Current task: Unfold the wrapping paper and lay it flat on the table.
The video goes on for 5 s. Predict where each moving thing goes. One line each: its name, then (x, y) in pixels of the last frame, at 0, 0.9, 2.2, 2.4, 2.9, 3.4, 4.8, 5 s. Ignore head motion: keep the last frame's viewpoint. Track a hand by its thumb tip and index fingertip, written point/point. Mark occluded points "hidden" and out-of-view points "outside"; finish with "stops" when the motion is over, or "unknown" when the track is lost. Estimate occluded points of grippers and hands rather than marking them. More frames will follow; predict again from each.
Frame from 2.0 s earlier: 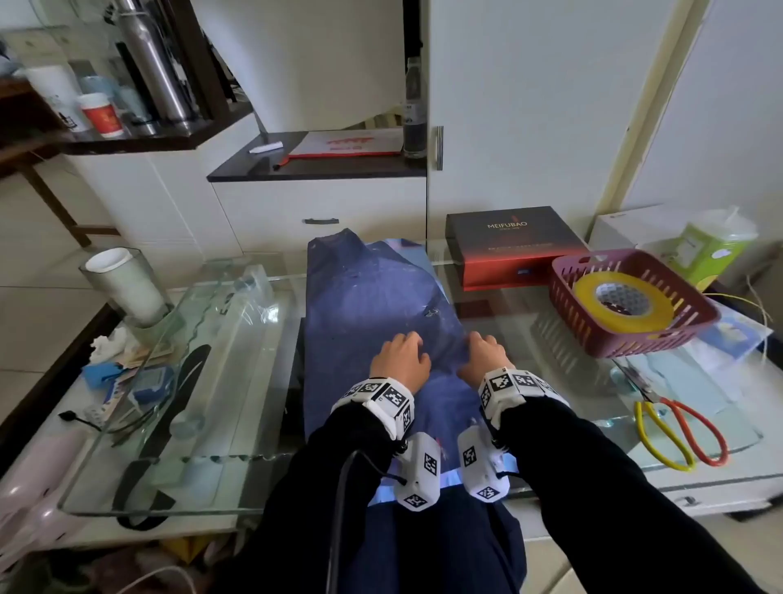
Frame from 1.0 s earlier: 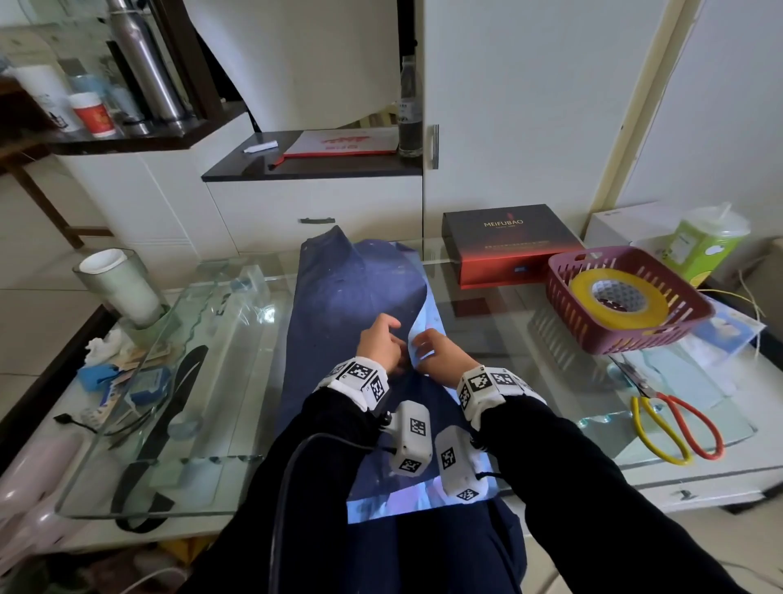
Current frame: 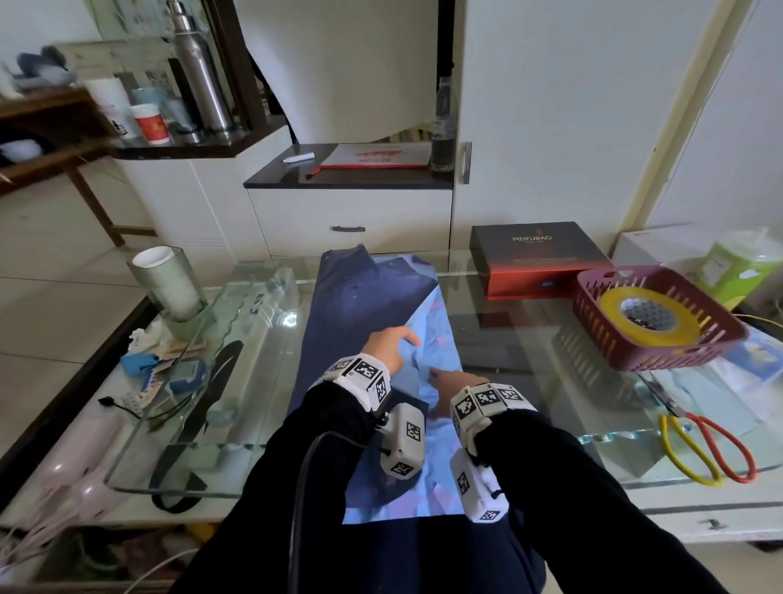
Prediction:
blue wrapping paper: (377, 349) (367, 362) (305, 365) (301, 366) (319, 342) (363, 320) (625, 250) (631, 252)
left hand: (384, 351)/(415, 340) (360, 360)/(369, 337) (282, 383)/(292, 362) (273, 382)/(278, 370) (287, 370)/(289, 363) (304, 351)/(303, 347) (512, 313)/(506, 287) (515, 314)/(514, 293)
right hand: (430, 417)/(426, 382) (403, 395)/(404, 362) (358, 390)/(361, 393) (360, 406)/(366, 404) (364, 408)/(408, 388) (341, 374)/(339, 347) (550, 324)/(563, 304) (554, 328)/(568, 309)

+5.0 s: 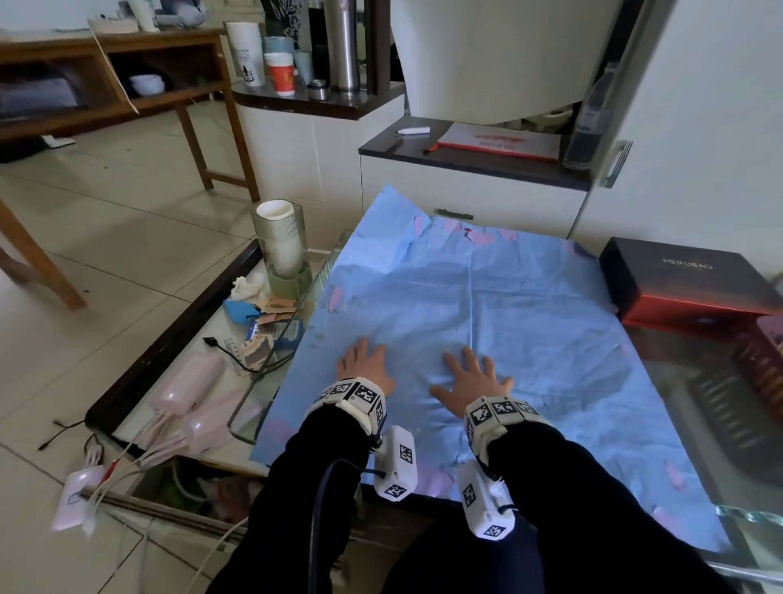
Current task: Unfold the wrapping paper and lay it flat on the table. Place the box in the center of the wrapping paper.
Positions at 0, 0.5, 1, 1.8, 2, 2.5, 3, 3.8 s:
blue wrapping paper: (471, 333) (466, 306) outside stops
black and red gift box: (688, 284) (688, 284) (688, 284) (688, 284) (688, 284) (420, 296) (308, 339) (173, 447)
left hand: (384, 373)/(382, 341) (403, 345)/(400, 330) (415, 320)/(416, 312) (413, 292)/(409, 303) (411, 280)/(401, 288) (379, 289)/(337, 297) (256, 335)/(242, 360) (99, 456)/(118, 457)
right hand: (431, 384)/(445, 350) (455, 350)/(460, 339) (469, 330)/(470, 326) (455, 311)/(451, 305) (454, 291)/(450, 285) (452, 295)/(474, 276) (341, 342)/(401, 303) (224, 423)/(295, 372)

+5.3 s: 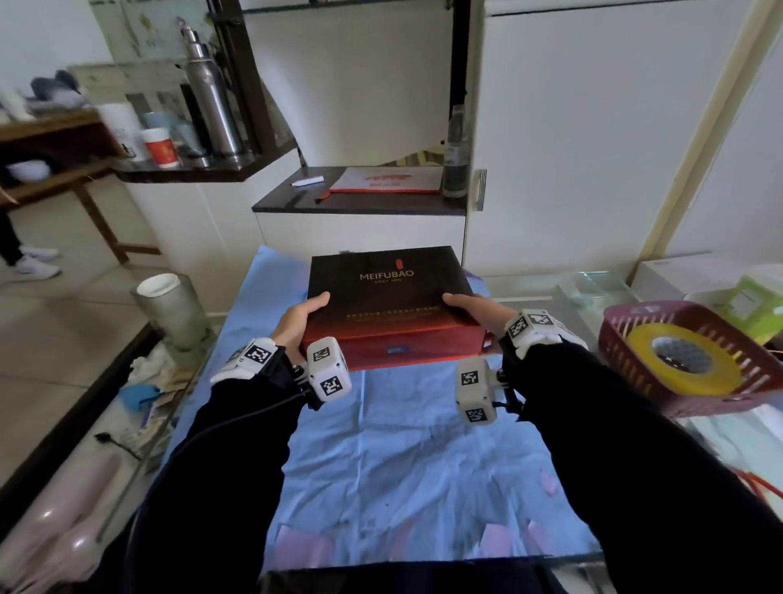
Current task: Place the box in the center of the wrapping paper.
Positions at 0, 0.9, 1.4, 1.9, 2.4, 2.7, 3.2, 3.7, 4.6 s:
black and red gift box: (391, 304) (397, 349) (399, 337) (421, 329) (472, 351) (476, 353) (480, 351) (437, 368) (411, 382)
left hand: (335, 298)/(348, 313) (350, 343)/(353, 364) (355, 347)/(362, 355) (363, 335)/(361, 348) (403, 342)/(412, 358) (406, 356)/(416, 368) (407, 349)/(411, 369) (376, 360)/(376, 382) (361, 375)/(363, 394)
right hand: (441, 296)/(448, 305) (442, 352)/(454, 369) (438, 349)/(450, 356) (444, 342)/(462, 333) (504, 344)/(507, 355) (508, 350)/(512, 362) (515, 341)/(515, 351) (480, 348)/(477, 348) (472, 342)/(469, 348)

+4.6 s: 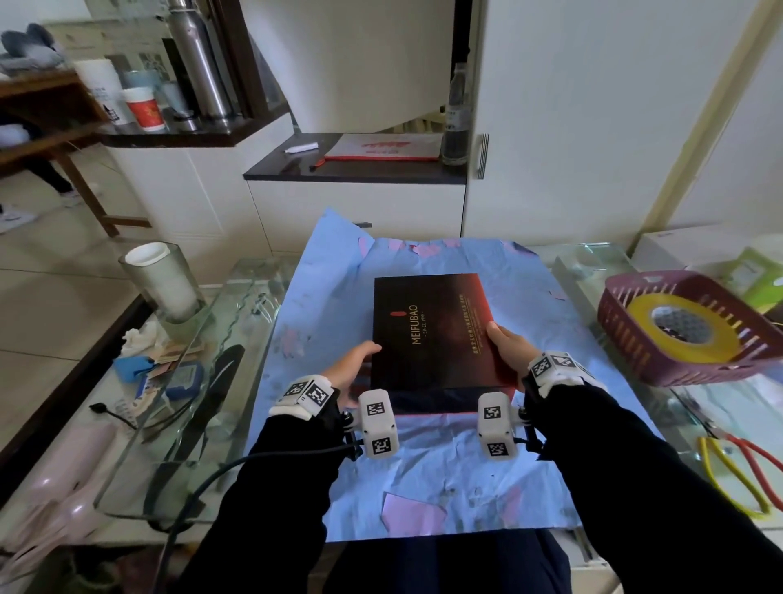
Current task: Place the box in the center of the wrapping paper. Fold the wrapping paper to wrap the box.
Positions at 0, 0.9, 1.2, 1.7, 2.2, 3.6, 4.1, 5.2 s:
blue wrapping paper: (428, 419) (502, 403) (533, 391) (562, 400) (564, 409) (555, 387) (583, 395) (596, 391)
black and red gift box: (437, 339) (545, 333) (589, 347) (612, 379) stops
left hand: (381, 346)/(382, 363) (424, 317)/(417, 328) (398, 332)/(386, 336) (400, 370)/(393, 378) (438, 361)/(436, 366) (448, 403)/(457, 392) (455, 419)/(428, 401) (474, 415)/(479, 452)
right hand: (485, 322)/(481, 330) (502, 337)/(512, 304) (480, 358)/(487, 325) (464, 367)/(457, 344) (433, 339)/(436, 358) (475, 400)/(484, 406) (470, 401)/(480, 436) (496, 392)/(498, 390)

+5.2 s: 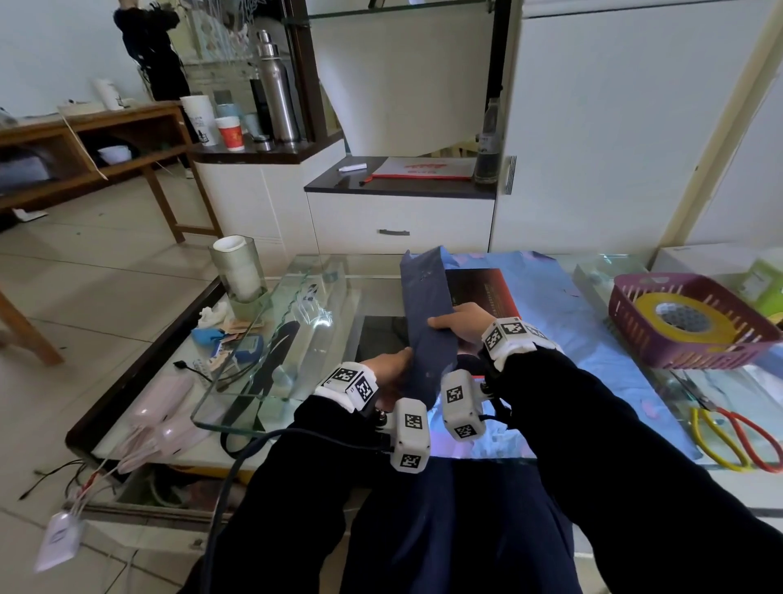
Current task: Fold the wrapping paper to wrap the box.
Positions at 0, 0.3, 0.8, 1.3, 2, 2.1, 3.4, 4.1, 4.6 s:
blue wrapping paper: (520, 325) (528, 290) (572, 272) (598, 276) (604, 295) (602, 295) (517, 299) (502, 282) (500, 271)
left hand: (411, 350)/(416, 380) (419, 310)/(418, 345) (451, 293)/(438, 319) (483, 293)/(465, 321) (501, 303)/(475, 307) (500, 302)/(478, 300) (522, 292)/(486, 272) (497, 275)/(469, 239) (496, 262)/(468, 224)
right hand: (424, 325)/(430, 327) (435, 308)/(442, 305) (476, 280)/(485, 285) (519, 286)/(531, 295) (530, 307)/(538, 316) (527, 314)/(536, 323) (554, 313)/(548, 319) (566, 293)/(577, 282) (562, 289)/(589, 266)

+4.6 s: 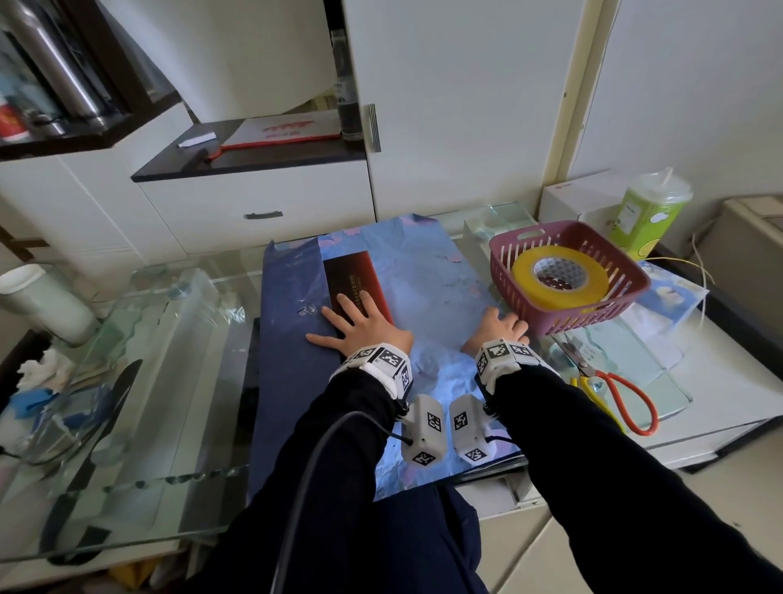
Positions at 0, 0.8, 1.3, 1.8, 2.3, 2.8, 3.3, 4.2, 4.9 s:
blue wrapping paper: (404, 337) (366, 361) (351, 367) (345, 381) (321, 413) (328, 394) (338, 368) (337, 375) (359, 362)
left hand: (395, 331)/(360, 291) (368, 359)/(323, 325) (358, 359)/(317, 335) (329, 381)/(301, 345) (307, 382)/(310, 377) (307, 371)/(327, 351) (325, 363)/(332, 337) (328, 348)/(334, 346) (350, 358)/(344, 319)
right hand: (471, 345)/(494, 314) (440, 361)/(440, 333) (433, 335)/(444, 330) (400, 333)/(405, 334) (353, 317)/(358, 336) (345, 324)/(344, 332) (351, 340)/(347, 341) (343, 354)/(339, 356) (367, 324)/(364, 322)

